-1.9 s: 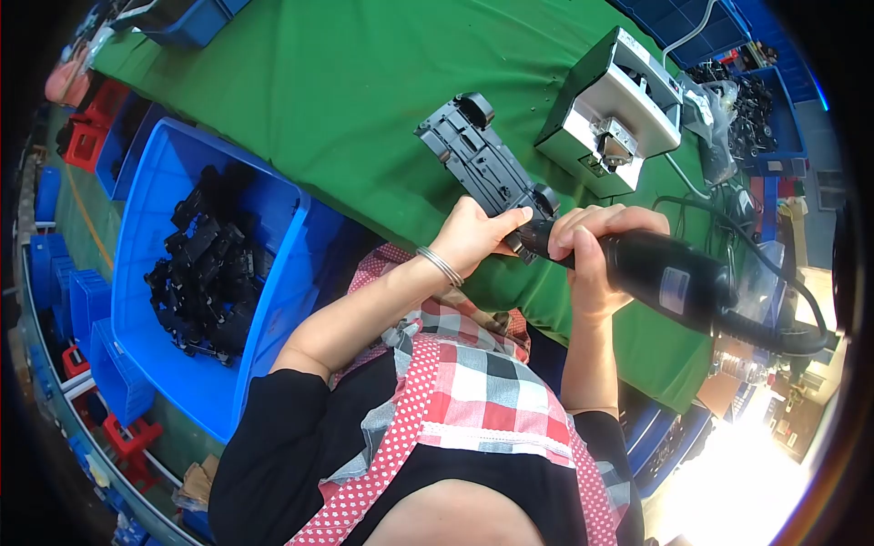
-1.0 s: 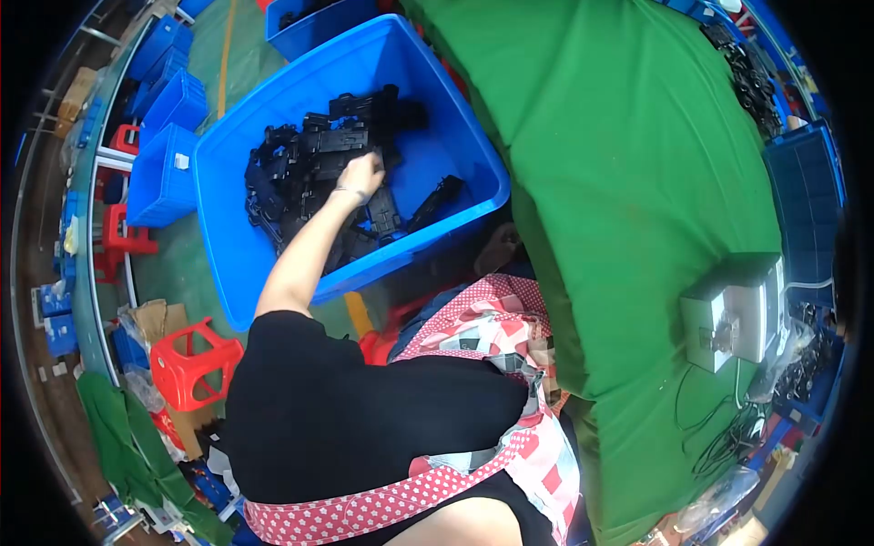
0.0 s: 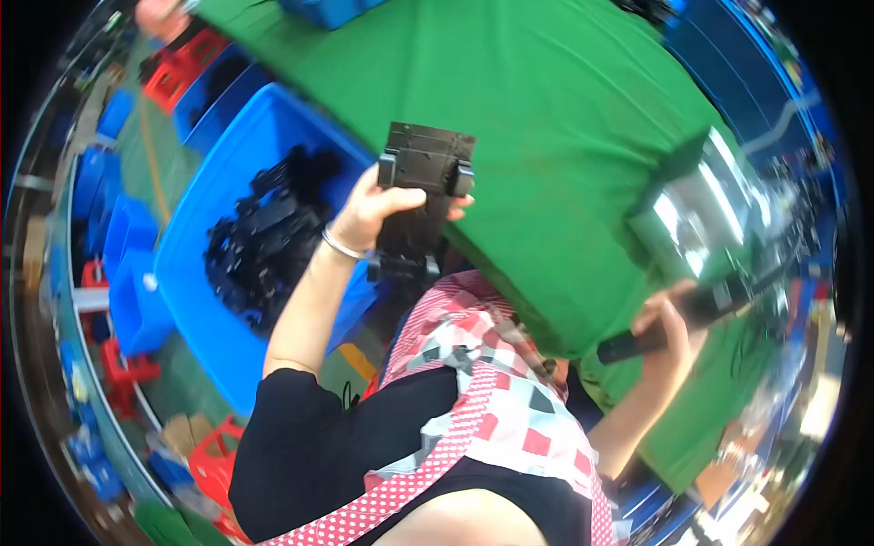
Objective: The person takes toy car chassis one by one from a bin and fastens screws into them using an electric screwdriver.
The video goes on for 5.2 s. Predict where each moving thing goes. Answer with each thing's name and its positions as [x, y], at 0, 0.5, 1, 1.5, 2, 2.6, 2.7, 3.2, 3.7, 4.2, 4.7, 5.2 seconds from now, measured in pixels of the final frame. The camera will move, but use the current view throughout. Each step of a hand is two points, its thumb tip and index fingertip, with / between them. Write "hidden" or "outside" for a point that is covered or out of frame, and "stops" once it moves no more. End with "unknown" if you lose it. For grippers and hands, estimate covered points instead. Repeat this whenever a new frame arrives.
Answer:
black electric screwdriver: [683, 314] [768, 273] [737, 297] [716, 303] [761, 304] [723, 298] [719, 294] [703, 295] [654, 322] [752, 321] [757, 261] [768, 274]
black toy car chassis: [418, 199] [586, 301] [585, 298] [583, 300] [584, 311] [584, 310] [583, 310] [581, 314] [621, 248] [615, 232] [597, 221] [595, 220]
left hand: [421, 197]/[448, 164] [617, 273]/[615, 272] [615, 272]/[611, 269] [615, 273]/[612, 273] [618, 286]/[617, 283] [618, 286]/[615, 288] [616, 285]/[613, 288] [611, 289]/[609, 290] [638, 207]/[637, 208] [622, 295]/[633, 274] [615, 268]/[617, 258] [615, 267]/[617, 259]
right hand: [672, 303]/[684, 285] [761, 236]/[775, 239] [734, 269]/[746, 264] [697, 267]/[717, 266] [767, 270]/[778, 273] [716, 267]/[737, 260] [707, 264]/[730, 257] [680, 260]/[704, 255] [622, 319]/[642, 300] [747, 287]/[754, 285] [747, 231]/[760, 233] [758, 234]/[774, 238]

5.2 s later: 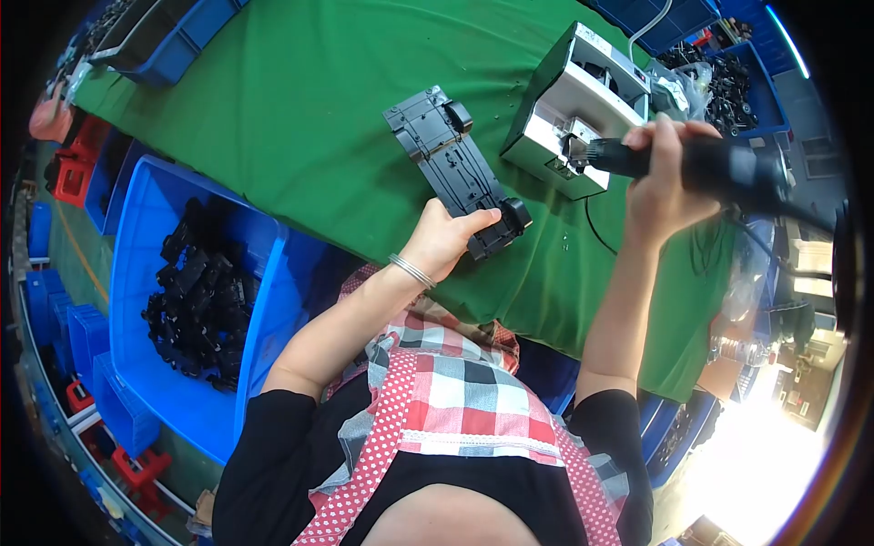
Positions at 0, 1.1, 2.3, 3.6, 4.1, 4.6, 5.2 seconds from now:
black electric screwdriver: [688, 164] [692, 185] [607, 228] [666, 160] [614, 212] [613, 244] [700, 395]
black toy car chassis: [456, 171] [455, 169] [468, 175] [435, 168] [430, 166] [445, 170] [662, 397]
left hand: [496, 212]/[498, 202] [498, 212]/[500, 200] [505, 216]/[504, 206] [482, 196]/[493, 196] [481, 195]/[487, 198] [492, 213]/[496, 217] [241, 191]/[250, 183]
right hand: [658, 118]/[683, 118] [666, 135]/[696, 133] [555, 208]/[583, 192] [654, 125]/[668, 121] [574, 180]/[604, 162] [558, 220]/[605, 197] [673, 396]/[688, 392]

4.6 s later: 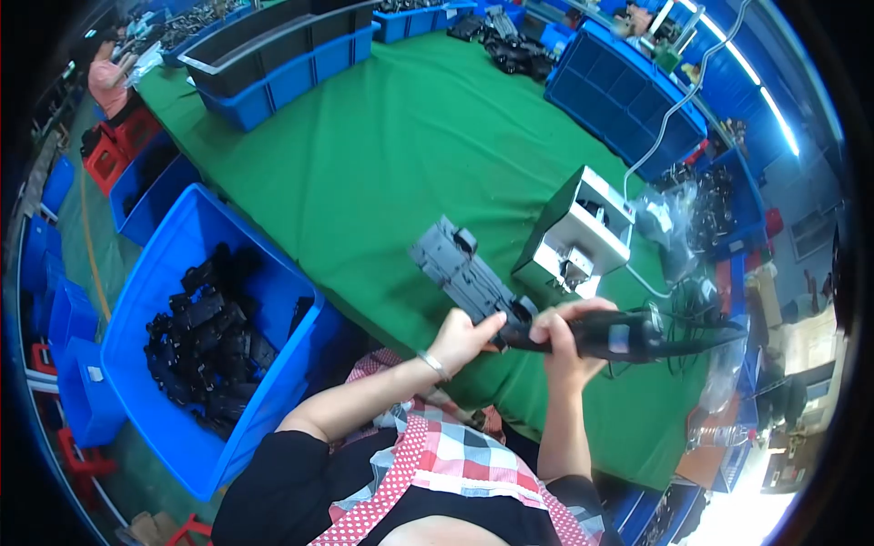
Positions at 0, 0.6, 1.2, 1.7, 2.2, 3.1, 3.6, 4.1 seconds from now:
black electric screwdriver: [590, 334] [673, 464] [671, 408] [640, 358] [555, 359] [555, 350] [655, 293] [619, 303]
black toy car chassis: [471, 280] [637, 471] hidden hidden hidden hidden hidden hidden
black toy car chassis: hidden hidden hidden [192, 304] [499, 328] [508, 354] [493, 359] [491, 358]
left hand: [502, 317]/[505, 320] [319, 257]/[325, 253] [264, 419]/[262, 409] [177, 298]/[169, 303] [473, 276]/[472, 275] [512, 318]/[503, 292] [514, 329]/[507, 312] [510, 329]/[505, 313]
right hand: [553, 319]/[586, 304] [647, 468]/[662, 464] [664, 391]/[674, 388] [627, 343]/[639, 332] [528, 379]/[535, 354] [526, 363]/[535, 345] [645, 263]/[663, 260] [610, 279]/[622, 271]

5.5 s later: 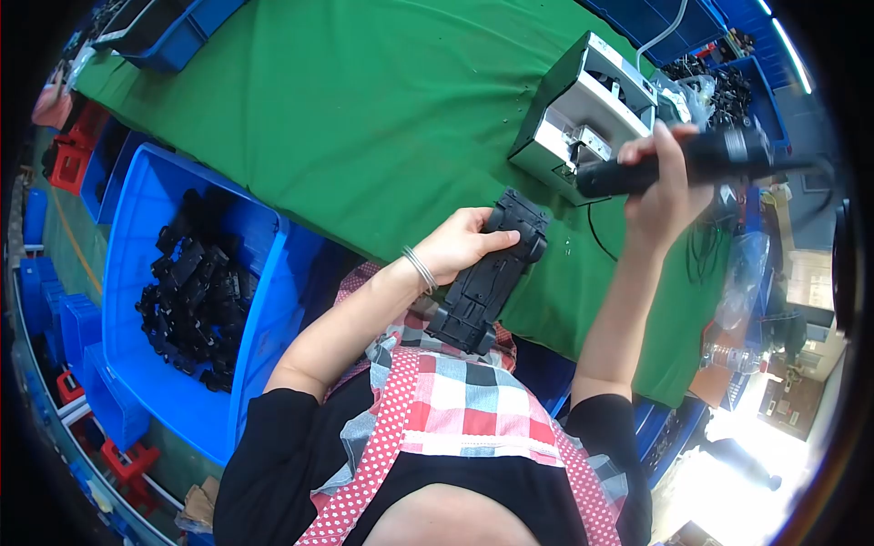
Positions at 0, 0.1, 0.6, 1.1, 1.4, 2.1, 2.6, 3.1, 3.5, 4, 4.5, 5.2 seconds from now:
black electric screwdriver: [675, 162] [662, 198] [622, 227] [595, 208] [623, 253] [689, 251] [660, 188] [631, 236] [618, 254] [674, 159] [635, 229] [617, 244]
black toy car chassis: [490, 273] [489, 272] [491, 272] [488, 275] [467, 225] [482, 183] [467, 177] [464, 177] [468, 181] [453, 184] [448, 178] [463, 183]
left hand: [519, 237]/[522, 234] [518, 236]/[522, 233] [516, 240]/[519, 233] [513, 236]/[513, 233] [476, 174]/[482, 166] [512, 232]/[521, 204] [503, 217]/[508, 209] [503, 221]/[507, 214] [501, 226]/[506, 216] [504, 220]/[509, 209] [500, 214]/[502, 210] [509, 234]/[512, 228]
right hand: [656, 131]/[673, 129] [652, 161]/[666, 152] [596, 199]/[619, 181] [541, 191]/[571, 168] [599, 235]/[612, 221] [691, 209]/[704, 203] [648, 152]/[664, 144] [607, 203]/[640, 191] [580, 220]/[623, 209] [654, 118]/[674, 119] [620, 198]/[647, 180] [559, 225]/[595, 201]

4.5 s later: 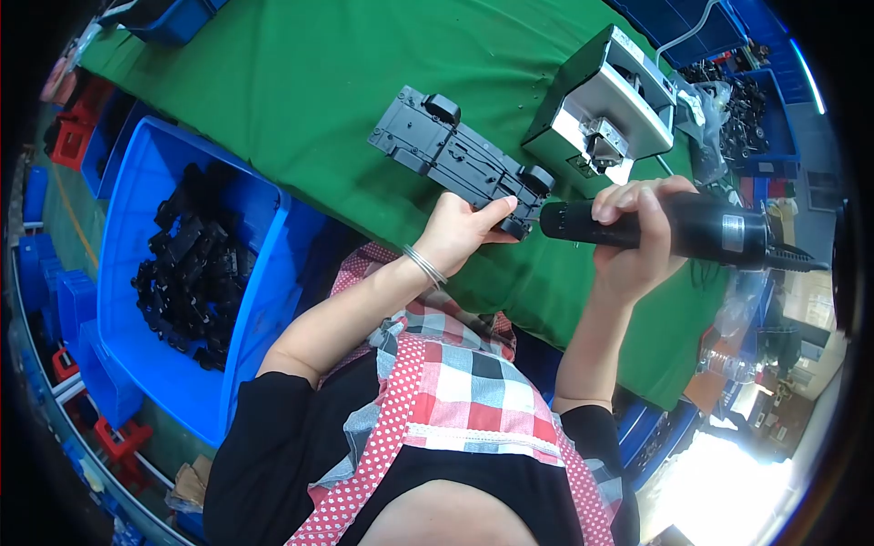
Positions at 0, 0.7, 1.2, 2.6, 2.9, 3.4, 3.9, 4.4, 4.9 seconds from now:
black electric screwdriver: [655, 227] [637, 240] [662, 353] [701, 279] [715, 257] [701, 153] [660, 218] [653, 226] [699, 157]
black toy car chassis: [462, 160] [476, 166] [625, 351] hidden hidden hidden hidden hidden hidden
black toy car chassis: hidden hidden hidden [186, 216] [309, 190] [504, 246] stops
left hand: [513, 201]/[515, 197] [522, 222]/[524, 216] [481, 324]/[487, 293] [162, 198]/[183, 183] [300, 145]/[329, 128] [524, 208]/[530, 201] [522, 203]/[524, 197] [524, 213]/[526, 209] [526, 213]/[531, 215]
right hand: [643, 193]/[670, 178] [579, 216]/[617, 194] [644, 336]/[654, 313] [711, 256]/[713, 248] [735, 233]/[742, 225] [676, 117]/[695, 120] [640, 180]/[670, 170] [627, 194]/[655, 182] [676, 122]/[692, 125]

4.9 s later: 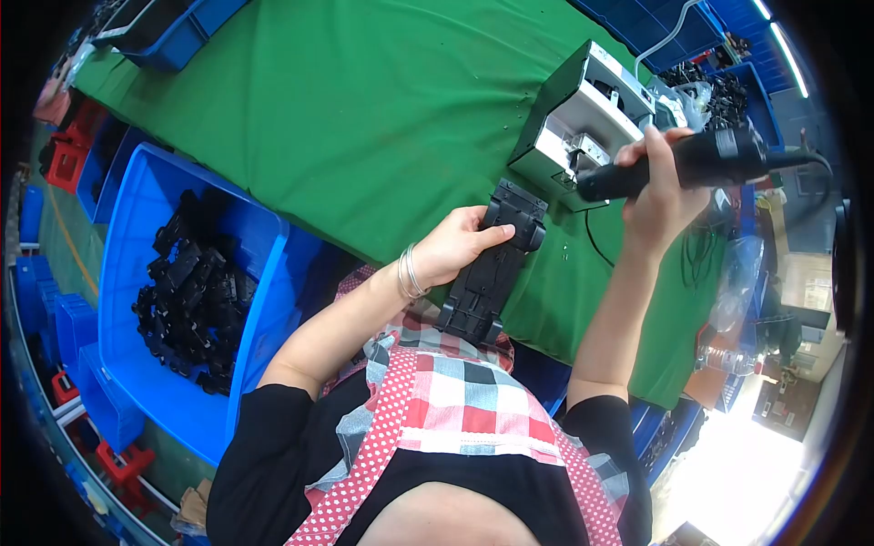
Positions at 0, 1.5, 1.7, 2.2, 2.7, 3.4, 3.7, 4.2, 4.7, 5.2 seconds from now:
black electric screwdriver: [673, 165] [654, 253] [591, 267] [677, 254] [683, 172] [631, 246] [627, 256] [678, 174] [636, 261] [616, 276]
black toy car chassis: [493, 263] [486, 222] [528, 214] [499, 194] [481, 185] [474, 185] [477, 189] [465, 183] stops
left hand: [514, 230]/[519, 232] [490, 173]/[497, 164] [511, 159]/[526, 149] [523, 235]/[529, 212] [511, 229]/[519, 213] [510, 227]/[516, 210] [512, 234]/[518, 217] [507, 222]/[517, 215] [506, 215]/[514, 221] [506, 219]/[510, 229]
right hand: [650, 134]/[666, 135] [622, 243]/[625, 233] [561, 290]/[568, 250] [656, 227]/[663, 222] [663, 137]/[679, 140] [604, 217]/[634, 208] [605, 232]/[632, 219] [656, 139]/[675, 140] [608, 229]/[644, 214] [559, 247]/[605, 231]

